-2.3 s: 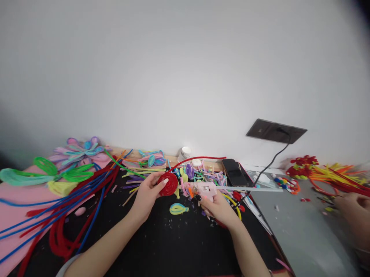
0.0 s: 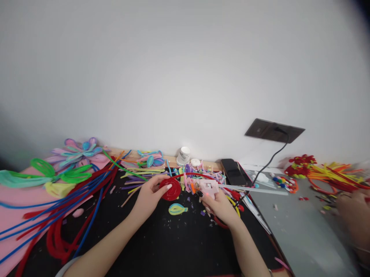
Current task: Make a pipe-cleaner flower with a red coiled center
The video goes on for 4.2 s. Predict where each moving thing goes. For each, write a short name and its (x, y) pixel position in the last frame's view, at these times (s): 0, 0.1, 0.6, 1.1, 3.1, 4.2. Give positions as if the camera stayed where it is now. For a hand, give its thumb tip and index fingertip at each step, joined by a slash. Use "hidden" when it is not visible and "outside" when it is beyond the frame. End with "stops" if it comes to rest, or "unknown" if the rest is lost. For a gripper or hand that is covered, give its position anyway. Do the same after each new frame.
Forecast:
red coiled pipe cleaner: (171, 189) (171, 189) (169, 187) (167, 184) (165, 183) (164, 181)
pink hot glue gun: (209, 186) (209, 186) (208, 187) (205, 189) stops
left hand: (172, 184)/(170, 179) (170, 183)/(169, 178) (170, 181)/(167, 176) (167, 180)/(164, 175) (166, 179)/(162, 176) (164, 177)/(159, 175)
right hand: (201, 195)/(206, 203) (201, 196)/(205, 202) (200, 196)/(205, 203) (199, 197)/(201, 200) (194, 201)/(192, 197) (196, 198)/(194, 196)

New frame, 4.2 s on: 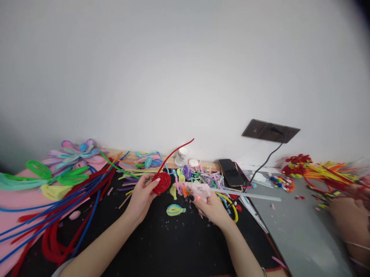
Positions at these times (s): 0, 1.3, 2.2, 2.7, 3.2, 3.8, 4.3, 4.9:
pink hot glue gun: (200, 190) (200, 191) (201, 190) hidden hidden (204, 203) stops

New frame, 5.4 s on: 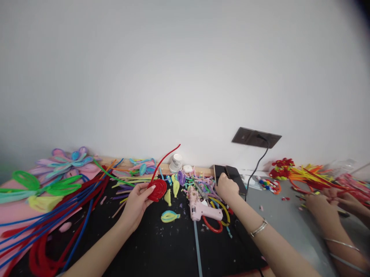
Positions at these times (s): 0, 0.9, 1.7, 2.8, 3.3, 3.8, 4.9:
smartphone in a light case: (221, 176) (222, 177) (232, 174) (222, 177) (222, 178) (222, 178) (220, 174)
right hand: (216, 184)/(223, 180) (220, 188)/(231, 178) (232, 183)/(241, 182) (227, 186)/(227, 175) (233, 195)/(228, 184) (229, 188)/(228, 176) (218, 179)/(226, 169)

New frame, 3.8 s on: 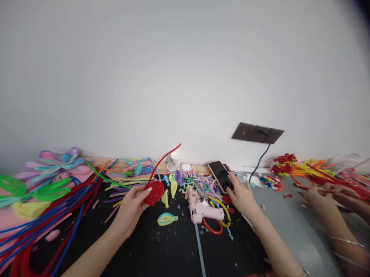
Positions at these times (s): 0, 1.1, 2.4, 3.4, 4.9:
right hand: (229, 187)/(227, 174) (218, 177)/(225, 167) (233, 186)/(227, 173) (236, 187)/(235, 173) (231, 188)/(229, 172)

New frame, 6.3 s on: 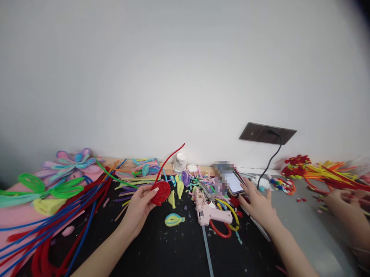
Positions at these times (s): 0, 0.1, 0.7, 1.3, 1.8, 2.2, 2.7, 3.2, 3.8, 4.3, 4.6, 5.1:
right hand: (242, 194)/(243, 178) (242, 194)/(243, 178) (240, 190)/(242, 174) (239, 188)/(241, 172) (241, 190)/(243, 173) (235, 192)/(236, 174) (233, 194)/(233, 176) (236, 194)/(235, 177) (229, 189)/(228, 173) (235, 190)/(235, 174) (241, 192)/(243, 175) (238, 188)/(239, 171)

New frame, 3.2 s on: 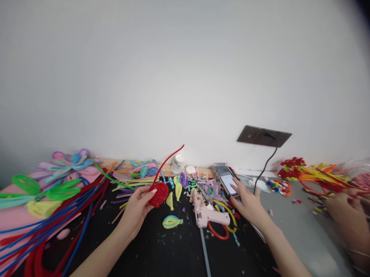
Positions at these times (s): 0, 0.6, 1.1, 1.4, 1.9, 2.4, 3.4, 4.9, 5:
right hand: (233, 196)/(232, 178) (227, 190)/(226, 175) (232, 192)/(232, 176) (238, 194)/(240, 177) (235, 189)/(236, 173) (235, 189)/(236, 173) (233, 188)/(234, 172) (232, 197)/(231, 179) (232, 197)/(230, 179)

